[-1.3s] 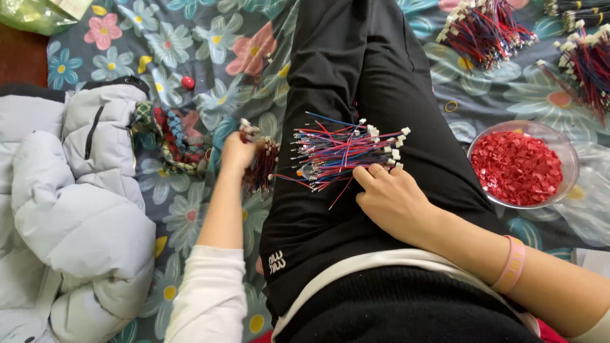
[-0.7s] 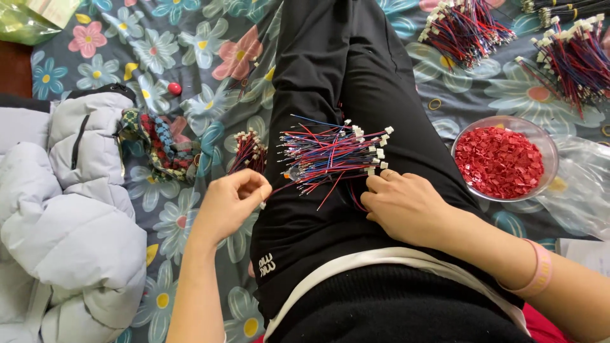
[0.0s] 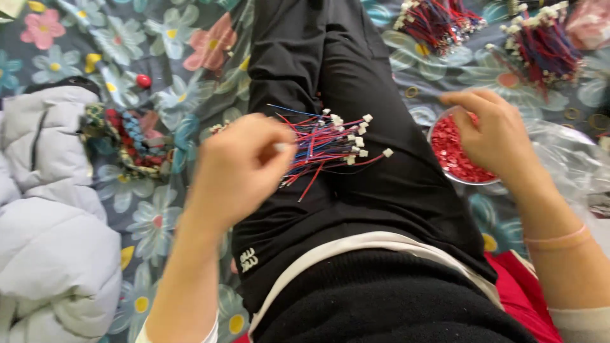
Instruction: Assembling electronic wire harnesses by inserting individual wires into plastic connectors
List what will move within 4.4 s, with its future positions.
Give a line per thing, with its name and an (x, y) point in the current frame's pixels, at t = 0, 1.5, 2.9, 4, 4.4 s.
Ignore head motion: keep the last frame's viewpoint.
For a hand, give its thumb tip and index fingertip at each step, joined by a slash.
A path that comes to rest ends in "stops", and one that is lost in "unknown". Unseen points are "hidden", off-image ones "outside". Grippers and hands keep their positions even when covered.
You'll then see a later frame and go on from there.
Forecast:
red and blue wire with white plug: (368, 160) (368, 160) (368, 138) (377, 128) (386, 116)
left hand: (283, 147)/(291, 149) (353, 164)/(358, 154) (339, 179)/(342, 177) (335, 187)/(334, 181) (360, 190)/(364, 178)
right hand: (461, 113)/(440, 100) (394, 182)/(383, 173) (387, 126)/(383, 115) (383, 118)/(378, 113) (409, 102)/(403, 96)

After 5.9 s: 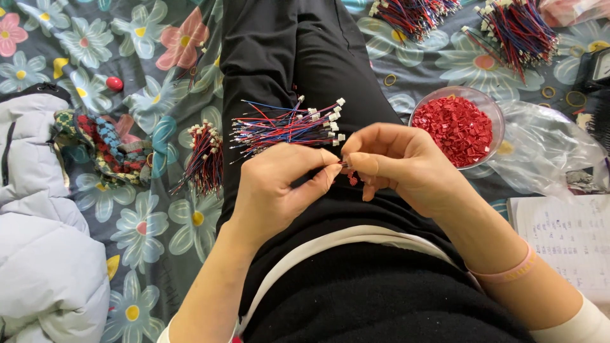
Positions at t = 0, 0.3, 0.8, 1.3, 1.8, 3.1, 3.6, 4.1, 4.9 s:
red and blue wire with white plug: (343, 165) (341, 162) (343, 150) (346, 148) (341, 154) (328, 169) (312, 141) (314, 131) (374, 138)
red and blue wire with white plug: hidden hidden hidden hidden hidden hidden (327, 109) (333, 112) (372, 87)
left hand: (337, 166)/(339, 162) (343, 160)/(344, 158) (340, 144)/(338, 144) (348, 155)/(354, 140) (339, 160)/(347, 144) (337, 176)/(333, 168) (326, 148)/(323, 135) (328, 135)/(329, 122) (368, 146)/(363, 142)
right hand: (351, 161)/(343, 151) (343, 161)/(342, 154) (343, 156)/(341, 152) (346, 157)/(344, 153) (350, 152)/(341, 155) (333, 123)/(325, 110) (336, 111)/(337, 101) (346, 113)/(340, 106) (402, 73)/(397, 65)

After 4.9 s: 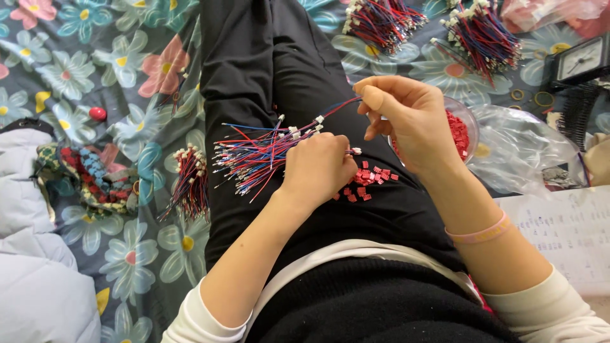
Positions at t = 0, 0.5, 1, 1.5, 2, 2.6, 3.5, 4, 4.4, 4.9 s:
red and blue wire with white plug: (350, 152) (317, 142) (310, 153) (306, 157) (306, 169) (300, 158) (291, 143) (288, 148) (288, 149) (280, 154)
red and blue wire with white plug: (339, 107) (334, 126) (330, 137) (325, 147) (321, 153) hidden hidden hidden hidden hidden
red and blue wire with white plug: hidden hidden hidden hidden hidden (309, 129) (320, 123) (318, 127) (319, 128) (316, 132)
left hand: (344, 161)/(340, 157) (326, 135)/(328, 135) (328, 150)/(328, 134) (320, 160)/(326, 143) (326, 168)/(324, 157) (313, 150)/(319, 153) (313, 140)/(317, 124) (314, 143)/(317, 128) (317, 142)/(316, 129) (312, 149)/(313, 134)
right hand: (365, 92)/(361, 84) (341, 126)/(330, 138) (339, 141)/(324, 143) (328, 150)/(320, 149) (326, 152)/(322, 161) (318, 121)/(316, 120) (326, 114)/(337, 131) (322, 127)/(326, 144) (324, 127)/(335, 143) (321, 137)/(335, 154)

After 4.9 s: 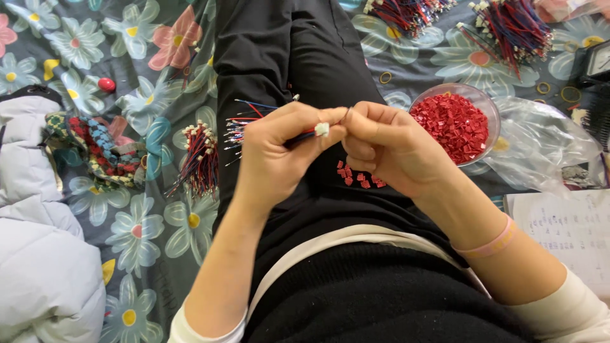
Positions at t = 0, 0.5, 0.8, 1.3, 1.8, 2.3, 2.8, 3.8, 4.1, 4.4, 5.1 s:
red and blue wire with white plug: (347, 113) (348, 120) (333, 121) hidden hidden hidden hidden hidden hidden hidden hidden
red and blue wire with white plug: hidden hidden hidden hidden (332, 107) (333, 107) (336, 110) (330, 127) (331, 123) hidden hidden
left hand: (342, 131)/(344, 115) (346, 135)/(350, 119) (331, 136)/(340, 119) (345, 131)/(348, 134) (362, 138)/(360, 133) (329, 109)/(329, 101) (335, 124)/(334, 103) (327, 133)/(326, 129) (318, 139)/(331, 122) (313, 134)/(318, 112) (363, 152)/(358, 149)
right hand: (350, 119)/(363, 138) (351, 120)/(368, 137) (343, 124)/(351, 141) (338, 117)/(337, 111) (347, 105)/(342, 98) (335, 104)/(332, 125) (337, 114)/(333, 128) (335, 122)/(341, 137) (334, 119)/(346, 135) (325, 120)/(331, 140) (336, 108)/(332, 106)

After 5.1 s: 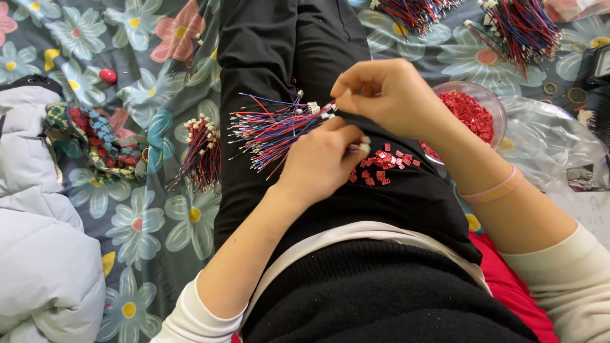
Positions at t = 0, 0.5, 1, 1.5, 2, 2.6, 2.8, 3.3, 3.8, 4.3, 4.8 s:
red and blue wire with white plug: (327, 107) (356, 86) (354, 86) (368, 102) (364, 113) (358, 111) (355, 108) hidden hidden hidden hidden
red and blue wire with white plug: hidden hidden hidden hidden hidden hidden hidden hidden (338, 94) (354, 75) (354, 116)
left hand: (367, 148)/(361, 144) (356, 152)/(358, 148) (365, 138)/(365, 129) (362, 114)/(372, 95) (355, 119)/(364, 110) (356, 121)/(357, 115) (353, 122)/(360, 105) (333, 140)/(336, 139) (337, 143)/(329, 143) (336, 123)/(334, 117) (348, 119)/(354, 102)
right hand: (340, 102)/(337, 101) (378, 69)/(376, 68) (391, 65)/(388, 65) (369, 108)/(370, 106) (370, 112)/(378, 90) (364, 112)/(351, 118) (359, 111)/(353, 122) (340, 125)/(351, 119) (362, 81)/(359, 82) (375, 73)/(376, 71) (357, 121)/(360, 122)

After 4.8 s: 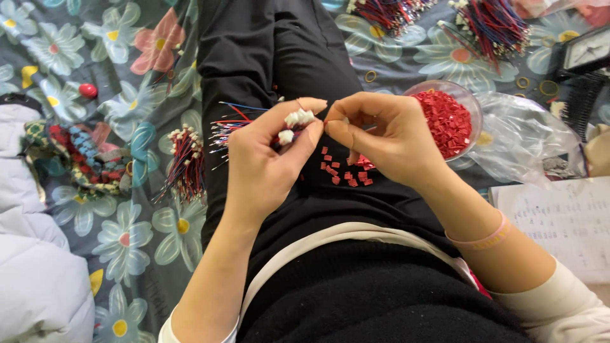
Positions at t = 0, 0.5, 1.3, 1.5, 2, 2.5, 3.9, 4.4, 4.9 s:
red and blue wire with white plug: hidden hidden hidden hidden (303, 113) (305, 87) (324, 122) (321, 127) (318, 123)
left hand: (319, 125)/(324, 109) (320, 134)/(329, 124) (321, 140)/(325, 141) (311, 141)/(321, 129) (273, 117)/(289, 119) (325, 153)/(318, 147) (312, 129)/(317, 116) (316, 138)/(320, 125) (317, 139)/(316, 129)
right hand: (330, 127)/(332, 127) (336, 124)/(326, 127) (330, 128)/(333, 143) (324, 123)/(330, 137) (313, 111)/(311, 109) (331, 78)/(329, 71) (328, 117)/(317, 118) (322, 127)/(318, 138) (324, 124)/(336, 138)

